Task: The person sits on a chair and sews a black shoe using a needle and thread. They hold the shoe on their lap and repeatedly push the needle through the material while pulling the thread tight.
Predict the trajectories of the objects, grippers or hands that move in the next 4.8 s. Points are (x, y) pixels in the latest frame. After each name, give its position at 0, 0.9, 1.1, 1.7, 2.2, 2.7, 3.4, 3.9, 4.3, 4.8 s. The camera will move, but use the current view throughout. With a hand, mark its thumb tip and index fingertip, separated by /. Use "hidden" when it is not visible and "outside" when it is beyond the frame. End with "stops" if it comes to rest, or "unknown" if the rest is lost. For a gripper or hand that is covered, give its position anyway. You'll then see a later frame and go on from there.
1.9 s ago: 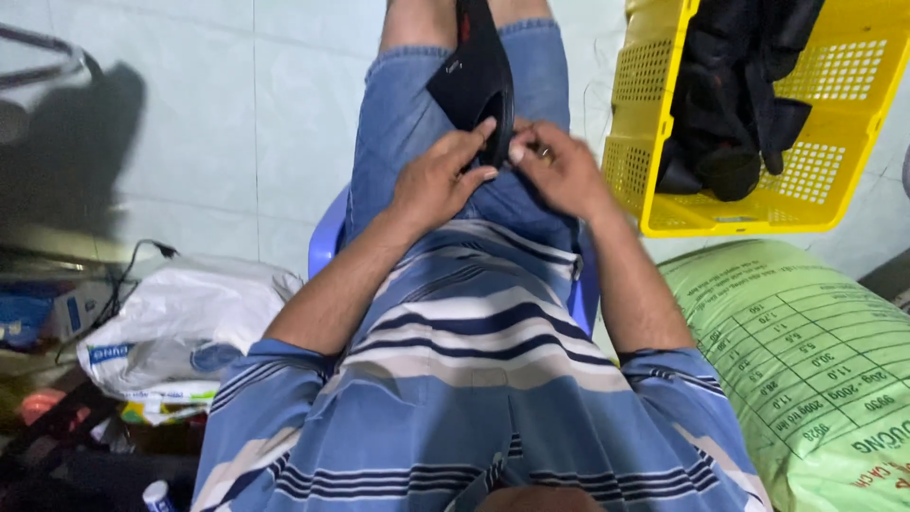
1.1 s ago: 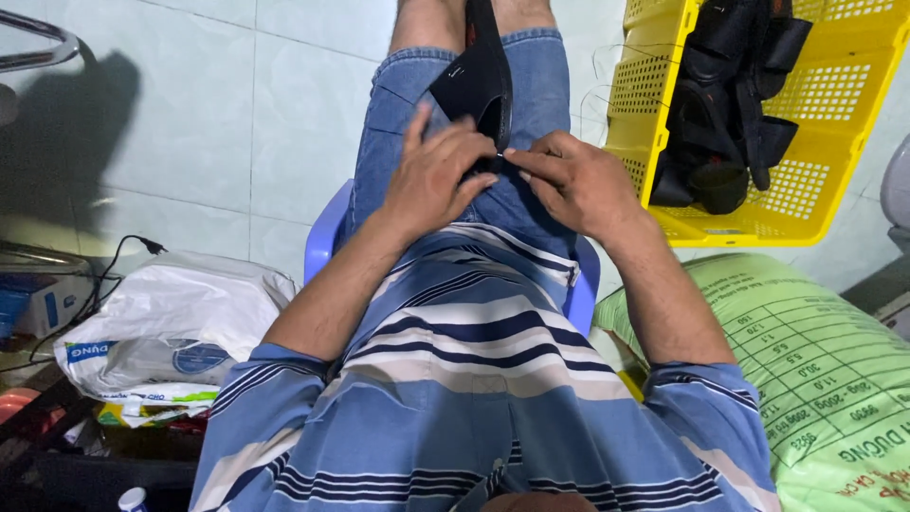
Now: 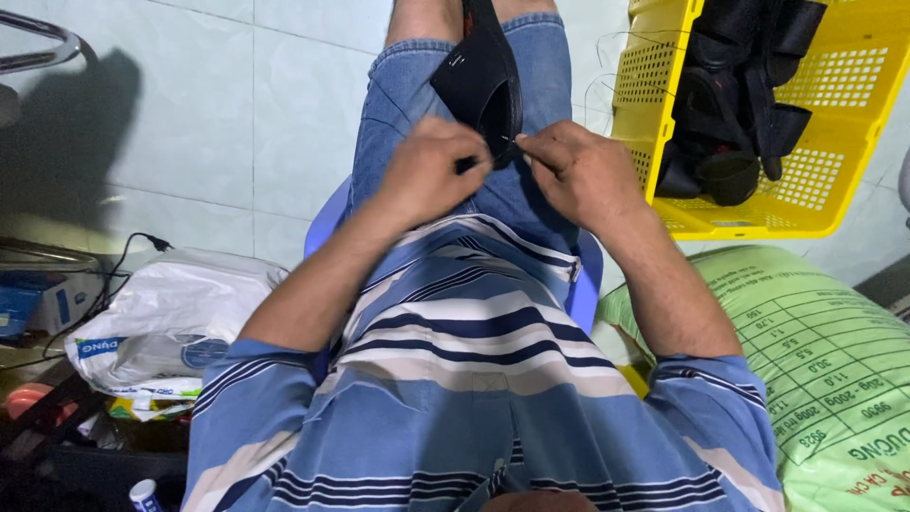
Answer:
sewing awl with brass collar: (515, 142) (569, 167) (557, 147) (532, 154) (534, 153) (536, 153) (551, 160) (502, 143) stops
thin black thread: hidden (515, 150) (512, 145) (484, 151) (474, 145) (503, 147) (457, 135) (424, 126) (409, 121) (416, 126)
left hand: (488, 165)/(488, 157) (474, 144)/(504, 120) (474, 160)/(484, 121) (470, 179)/(476, 129) (459, 135)/(467, 132) (439, 152)/(463, 160) (482, 159)/(495, 133) (372, 121)/(371, 123) (487, 157)/(487, 144) (499, 159)/(506, 151)
right hand: (531, 156)/(517, 143) (545, 179)/(536, 140) (519, 153)/(523, 138) (507, 151)/(500, 149) (766, 85)/(752, 95) (508, 147)/(508, 140) (523, 160)/(526, 156) (530, 167)/(505, 139) (529, 166)/(504, 145) (527, 166)/(511, 144)

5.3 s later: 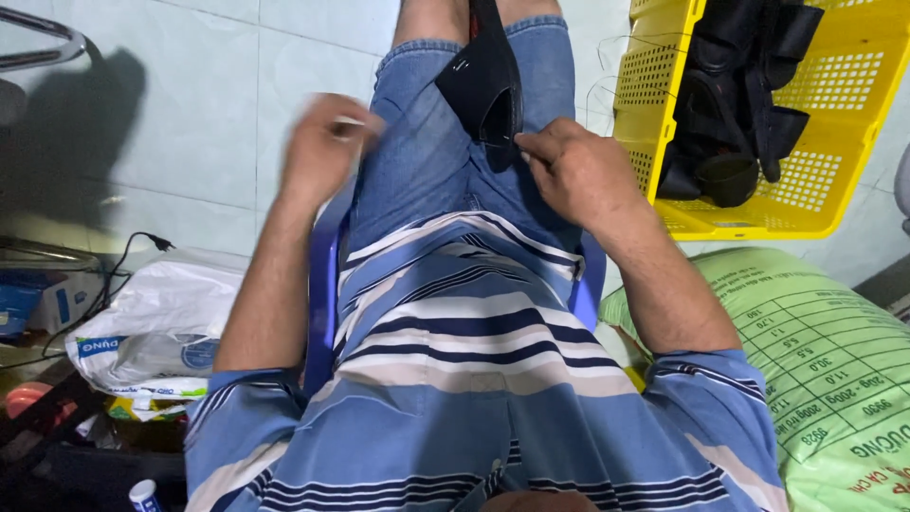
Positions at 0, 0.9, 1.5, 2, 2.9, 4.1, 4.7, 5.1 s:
sewing awl with brass collar: (513, 139) (541, 139) (562, 139) (553, 153) hidden (528, 135) (514, 140) (515, 140)
thin black thread: (419, 134) (511, 151) (536, 138) (506, 150) (485, 149) (423, 102) (414, 121) (418, 129)
left hand: (382, 131)/(375, 119) (499, 157)/(508, 149) (481, 129)/(510, 113) (478, 157)/(487, 117) (467, 157)/(484, 151) (374, 81)/(372, 78) (499, 156)/(500, 145) (507, 151)/(517, 148)
right hand: (528, 158)/(515, 140) (525, 162)/(511, 141) (583, 168)/(562, 137) (520, 156)/(525, 155) (576, 134)/(573, 128) (547, 156)/(526, 127) (538, 157)/(515, 139) (537, 158)/(522, 143)

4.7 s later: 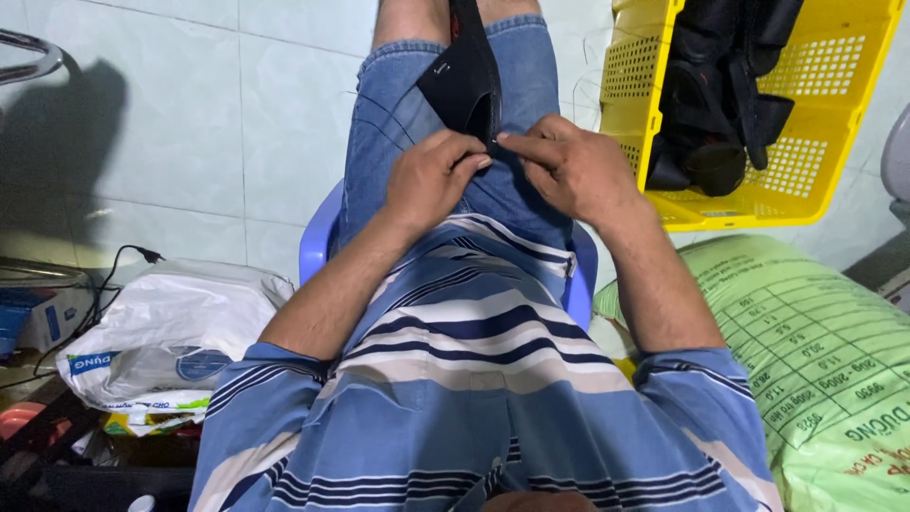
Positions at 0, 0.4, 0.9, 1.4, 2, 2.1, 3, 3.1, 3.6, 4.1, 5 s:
sewing awl with brass collar: (499, 141) (500, 141) (502, 141) (504, 142) (540, 143) (534, 155) (534, 136) (527, 139) (551, 144) (526, 151) hidden
thin black thread: (398, 125) (403, 133) (476, 141) (488, 132) (502, 121) (504, 130) (477, 142) stops
left hand: (485, 157)/(486, 146) (493, 152)/(503, 149) (469, 171)/(471, 162) (476, 151)/(489, 119) (471, 144)/(488, 110) (481, 153)/(491, 115) (464, 168)/(471, 131) (461, 167)/(467, 126) (459, 154)/(464, 111) (460, 163)/(464, 117) (453, 161)/(466, 167)
right hand: (524, 157)/(500, 140) (523, 157)/(507, 144) (518, 155)/(506, 141) (512, 158)/(502, 141) (506, 151)/(508, 138) (501, 160)/(505, 148) (502, 137)/(501, 135) (493, 146)/(491, 140) (505, 163)/(515, 124) (492, 156)/(487, 150) (512, 143)/(511, 114)

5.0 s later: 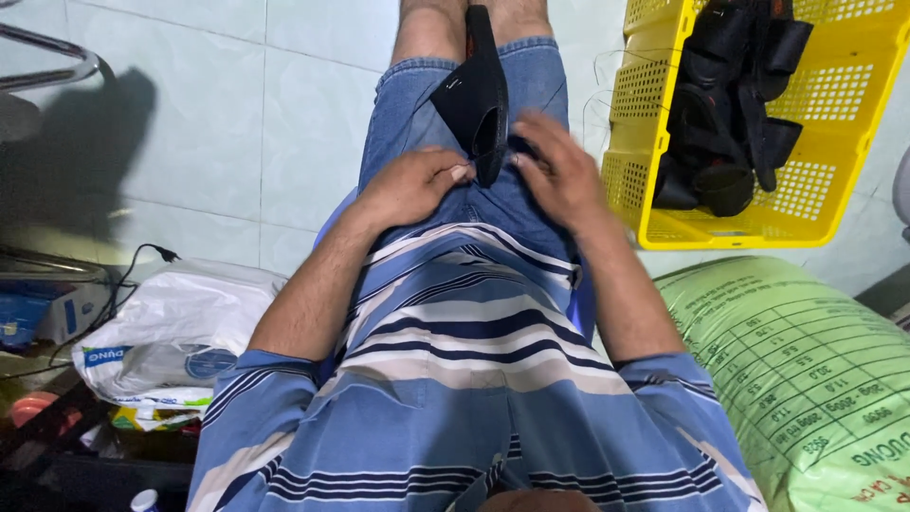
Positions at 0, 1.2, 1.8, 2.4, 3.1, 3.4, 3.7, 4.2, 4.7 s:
sewing awl with brass collar: hidden (503, 144) (504, 146) (503, 154) (501, 163) (513, 163) (525, 164) (545, 165) (546, 171)
thin black thread: (481, 158) (392, 119) (408, 125) (411, 135) (474, 162) (482, 163) (490, 163) (502, 165) (500, 166)
left hand: (463, 171)/(475, 177) (342, 98)/(339, 105) (489, 161)/(491, 149) (506, 162)/(513, 156) (462, 190)/(462, 183) (494, 161)/(500, 146) (486, 170)/(503, 147) (476, 163)/(493, 139) (474, 180)/(485, 139)
right hand: (520, 156)/(520, 128) (527, 164)/(508, 143) (531, 161)/(507, 148) (533, 169)/(517, 153) (512, 182)/(502, 168) (517, 171)/(509, 161) (517, 182)/(502, 165) (514, 168)/(516, 158) (513, 171)/(517, 165)

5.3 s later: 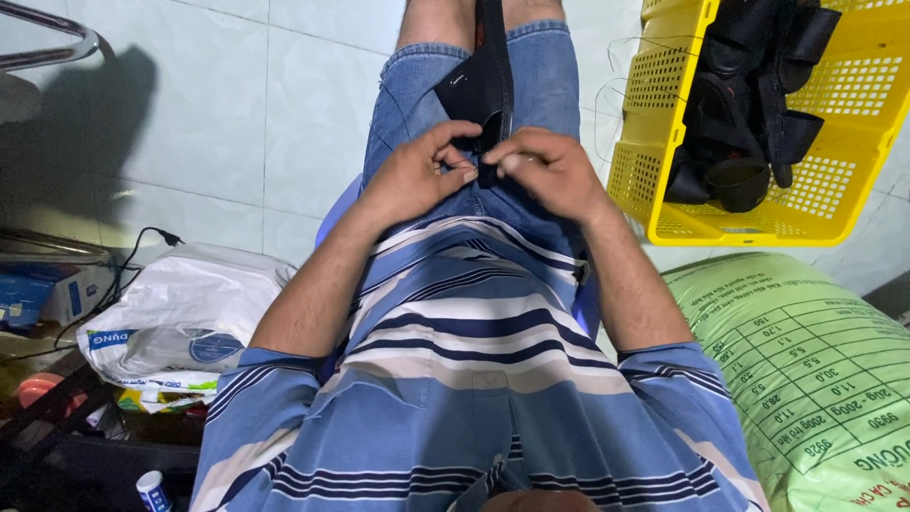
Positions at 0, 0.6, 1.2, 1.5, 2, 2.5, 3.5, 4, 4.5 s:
sewing awl with brass collar: (529, 158) (542, 159) (554, 160) (554, 166) (509, 146) (510, 148) (512, 150) (584, 167) (564, 153)
thin black thread: (485, 164) (489, 152) (511, 158) (480, 148) (431, 131) (420, 117) (496, 144) (529, 152) (510, 154)
left hand: (469, 176)/(480, 131) (467, 164)/(481, 158) (496, 171)/(494, 143) (493, 162)/(500, 143) (379, 118)/(370, 119) (501, 161)/(507, 157) (488, 149)/(493, 119) (489, 139)/(516, 123) (485, 172)/(501, 126)
right hand: (506, 159)/(497, 159) (670, 94)/(706, 67) (518, 158)/(515, 151) (519, 169)/(523, 158) (531, 163)/(509, 149) (532, 178)/(509, 152) (527, 165)/(515, 149) (556, 175)/(550, 144) (545, 147)/(540, 158)

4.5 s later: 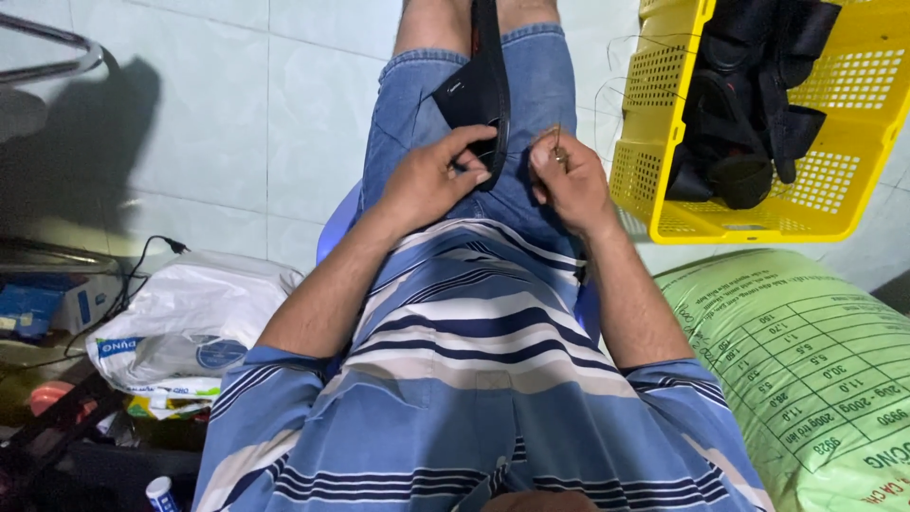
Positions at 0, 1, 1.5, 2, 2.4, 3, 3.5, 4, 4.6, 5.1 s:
sewing awl with brass collar: (559, 154) (547, 156) (548, 157) (528, 139) (508, 146) (505, 156) (503, 163) (533, 160) (569, 157) (524, 165)
thin black thread: (505, 155) (512, 147) (507, 149) (364, 107) (380, 116) (407, 131) hidden hidden (514, 159) (480, 152)
left hand: (480, 174)/(494, 128) (456, 170)/(479, 180) (479, 159)/(489, 147) (306, 91)/(307, 97) (487, 164)/(487, 141) (502, 162)/(509, 155) (474, 188)/(475, 183) (491, 175)/(506, 145) (485, 178)/(498, 146) (474, 149)/(473, 136)
right hand: (539, 148)/(535, 159) (515, 155)/(513, 146) (516, 160)/(516, 154) (541, 157)/(522, 136) (534, 158)/(510, 145) (529, 159)/(513, 149) (521, 176)/(505, 163) (520, 181)/(506, 163) (526, 158)/(530, 151) (505, 156)/(499, 152)

